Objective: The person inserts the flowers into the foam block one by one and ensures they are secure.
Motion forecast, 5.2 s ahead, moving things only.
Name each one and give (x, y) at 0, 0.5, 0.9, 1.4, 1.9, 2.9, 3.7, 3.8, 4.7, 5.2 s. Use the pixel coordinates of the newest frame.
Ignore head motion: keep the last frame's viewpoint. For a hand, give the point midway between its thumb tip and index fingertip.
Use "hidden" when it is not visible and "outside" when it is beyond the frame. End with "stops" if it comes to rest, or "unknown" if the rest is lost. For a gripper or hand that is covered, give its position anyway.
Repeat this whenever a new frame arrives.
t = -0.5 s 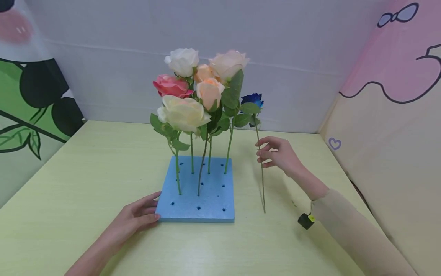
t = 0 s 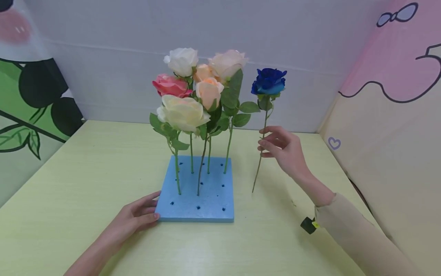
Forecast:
blue rose: (266, 117) (259, 117) (246, 122) (232, 125) (228, 126) (224, 131) (223, 132) (223, 133) (223, 138) (223, 138)
right hand: (255, 137) (244, 138) (233, 141) (223, 143) (218, 144) (214, 149) (213, 150) (213, 151) (214, 155) (214, 156)

